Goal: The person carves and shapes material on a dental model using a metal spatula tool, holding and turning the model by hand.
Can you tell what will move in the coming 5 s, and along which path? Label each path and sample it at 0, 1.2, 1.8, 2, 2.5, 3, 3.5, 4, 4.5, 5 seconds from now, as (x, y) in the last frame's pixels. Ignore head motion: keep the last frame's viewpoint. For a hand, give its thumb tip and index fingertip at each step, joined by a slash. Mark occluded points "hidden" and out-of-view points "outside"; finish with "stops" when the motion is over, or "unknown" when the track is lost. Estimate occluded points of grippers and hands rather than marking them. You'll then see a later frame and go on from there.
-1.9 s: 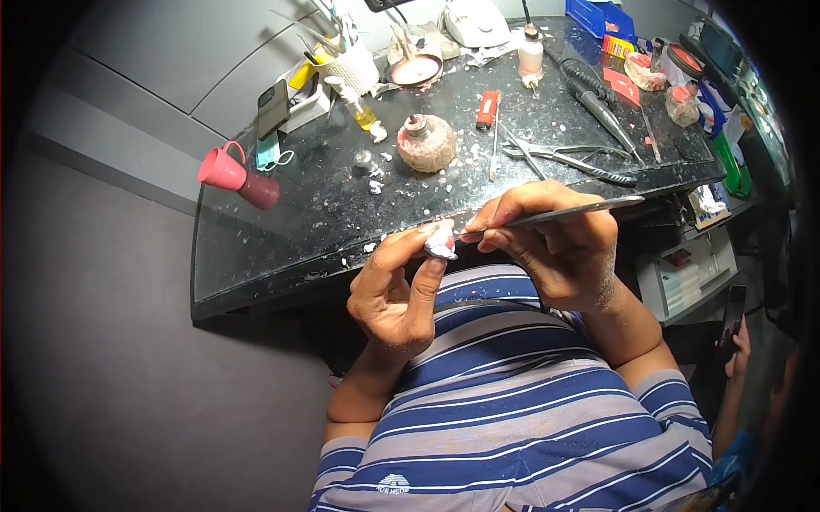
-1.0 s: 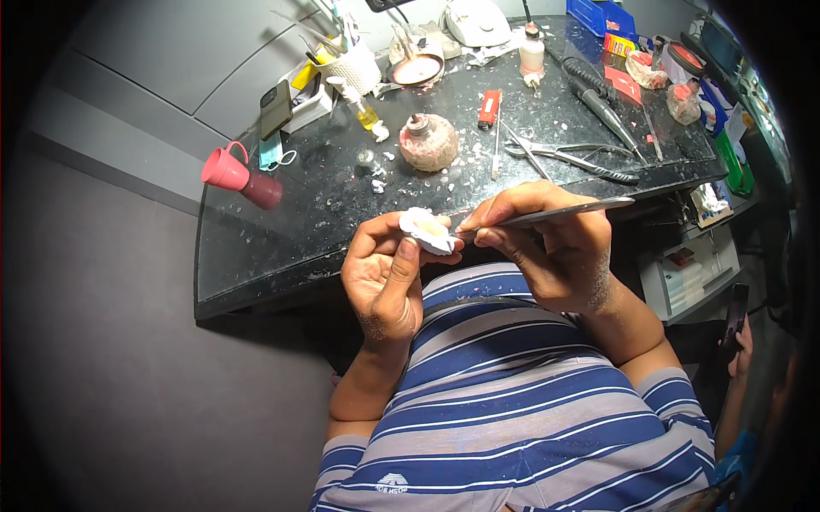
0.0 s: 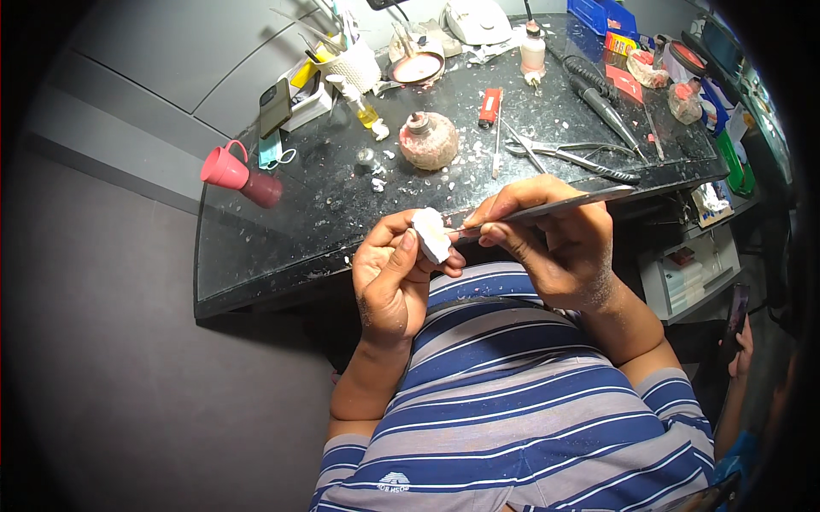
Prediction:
small white dental model with pink wax: (432, 236) (436, 254) (439, 254) (441, 254) (431, 235) (446, 252) stops
flat metal carving spatula: (543, 210) (538, 257) (539, 251) (539, 247) (585, 191) (546, 239) (540, 256) (541, 250) (539, 245) (540, 244)
left hand: (403, 228)/(422, 205) (408, 242)/(448, 212) (413, 244)/(447, 214) (417, 246)/(448, 213) (413, 238)/(429, 192) (418, 240)/(460, 209) (414, 241)/(459, 219) (418, 244)/(459, 219) unknown
right hand: (490, 229)/(492, 206) (483, 260)/(475, 253) (483, 255)/(475, 246) (485, 256)/(477, 250) (556, 217)/(542, 207) (492, 242)/(487, 227) (486, 260)/(478, 252) (489, 261)/(481, 254) (487, 255)/(478, 247) (491, 253)/(483, 247)

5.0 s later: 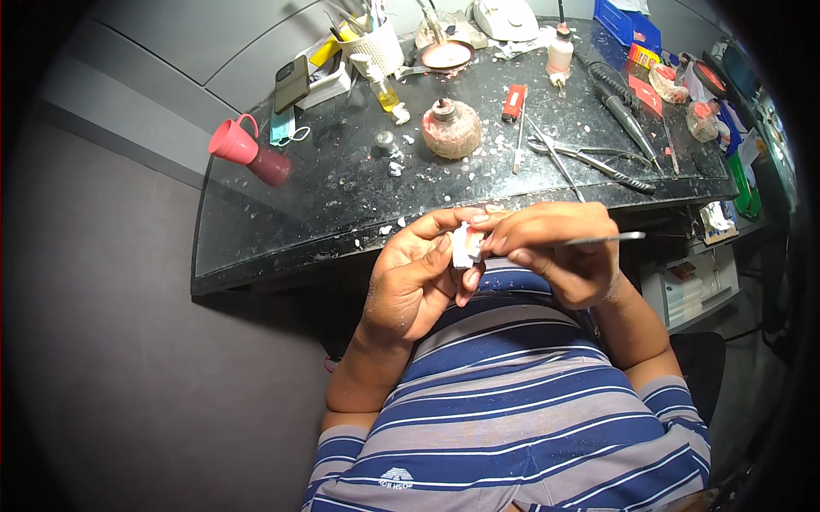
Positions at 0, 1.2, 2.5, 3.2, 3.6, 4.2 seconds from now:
flat metal carving spatula: (562, 242) (564, 243) (569, 256) (565, 248) (561, 263) (560, 262)
left hand: (443, 228)/(476, 210) (466, 246)/(439, 200) (444, 244)/(471, 209) stops

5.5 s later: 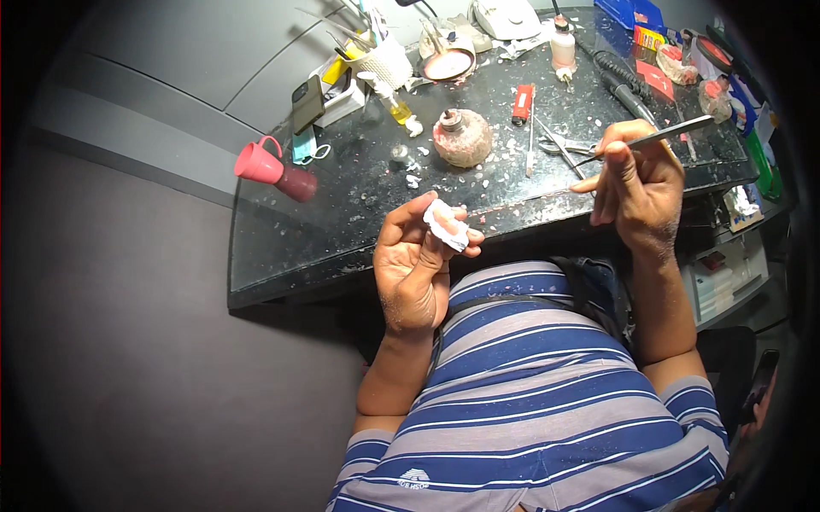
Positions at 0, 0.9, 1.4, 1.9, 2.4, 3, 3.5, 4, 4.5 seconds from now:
small white dental model with pink wax: (446, 225) (392, 115) (414, 109) (413, 114) (404, 112) (402, 113) (419, 111) (405, 115) (390, 143)
flat metal carving spatula: (644, 140) (675, 123) (676, 124) (675, 124) (674, 124) (671, 124) stops
left hand: (436, 232)/(429, 188) (394, 120)/(383, 109) (411, 114)/(405, 102) (407, 119)/(404, 108) (405, 119)/(395, 106) (404, 119)/(390, 106) (421, 117)/(410, 101) (405, 124)/(395, 110) (378, 151)/(388, 135)
right hand: (616, 142)/(601, 140) (664, 118)/(647, 110) (661, 119)/(646, 109) (659, 118)/(644, 109) stops

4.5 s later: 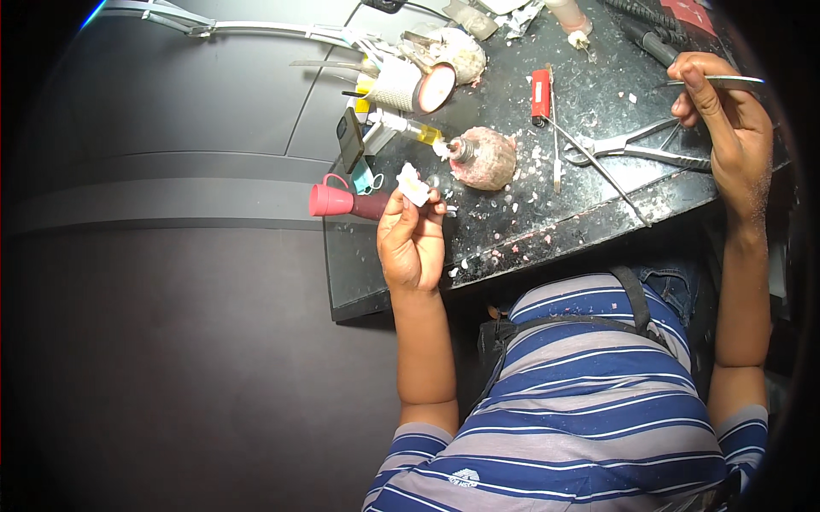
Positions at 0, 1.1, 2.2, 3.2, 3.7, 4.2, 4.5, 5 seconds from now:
small white dental model with pink wax: (413, 184) (430, 147) (457, 346) (446, 220) (438, 207) (429, 208) (428, 228) (412, 191)
left hand: (402, 198)/(410, 175) (416, 153)/(421, 142) (419, 347)/(458, 323) (426, 229)/(435, 208) (421, 219)/(427, 198) (419, 222)/(428, 189) (418, 246)/(430, 203) (404, 203)/(413, 175)

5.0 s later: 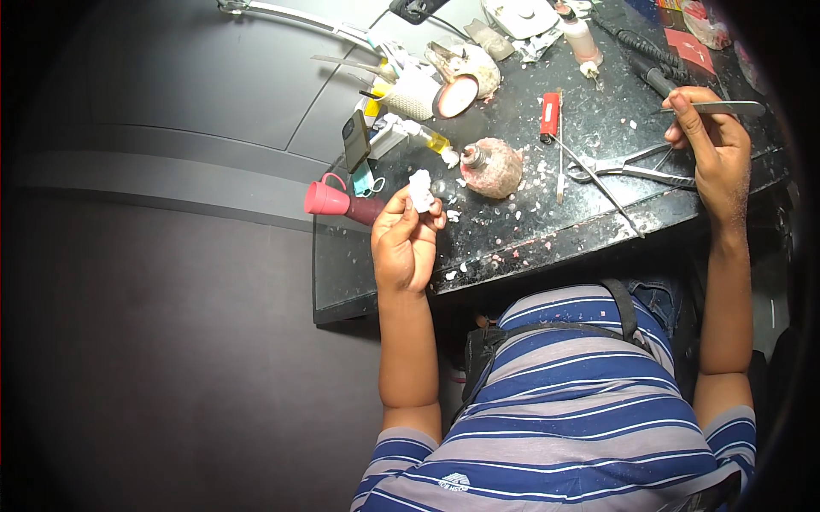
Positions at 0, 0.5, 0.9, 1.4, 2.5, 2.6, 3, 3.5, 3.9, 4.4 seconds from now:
small white dental model with pink wax: (420, 191) (429, 195) (423, 188) (427, 149) (446, 151) (448, 150) (444, 155) (433, 200) (404, 184) (414, 160)
left hand: (412, 201)/(422, 176) (405, 207)/(431, 175) (389, 189)/(429, 174) (413, 155)/(424, 136) (443, 161)/(437, 132) (446, 158)/(439, 130) (439, 165)/(433, 137) (448, 221)/(411, 181) (372, 192)/(403, 171) (388, 157)/(410, 155)

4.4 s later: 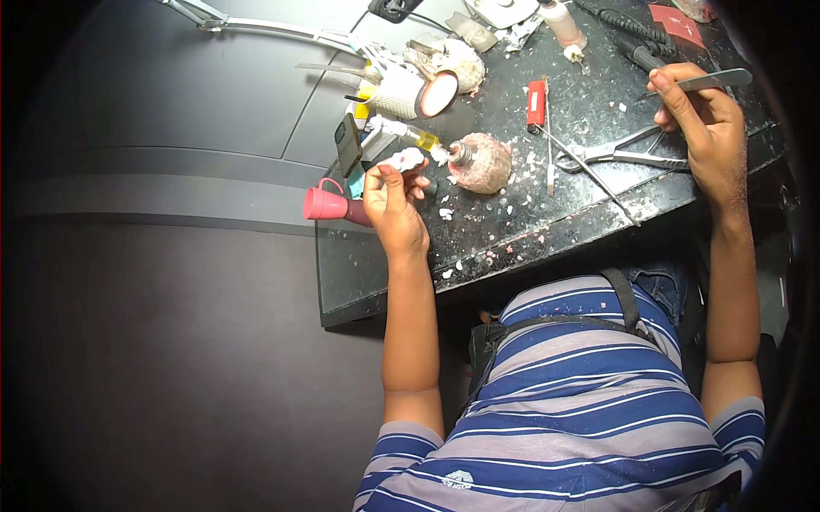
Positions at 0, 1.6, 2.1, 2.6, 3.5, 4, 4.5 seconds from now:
small white dental model with pink wax: (404, 161) (410, 168) (416, 147) (434, 149) (422, 166) (426, 250) (437, 340)
left hand: (377, 161)/(400, 157) (377, 168)/(410, 165) (401, 153)/(409, 153) (441, 157)/(418, 142) (425, 180)/(404, 163) (371, 247)/(414, 249) (360, 348)/(428, 314)

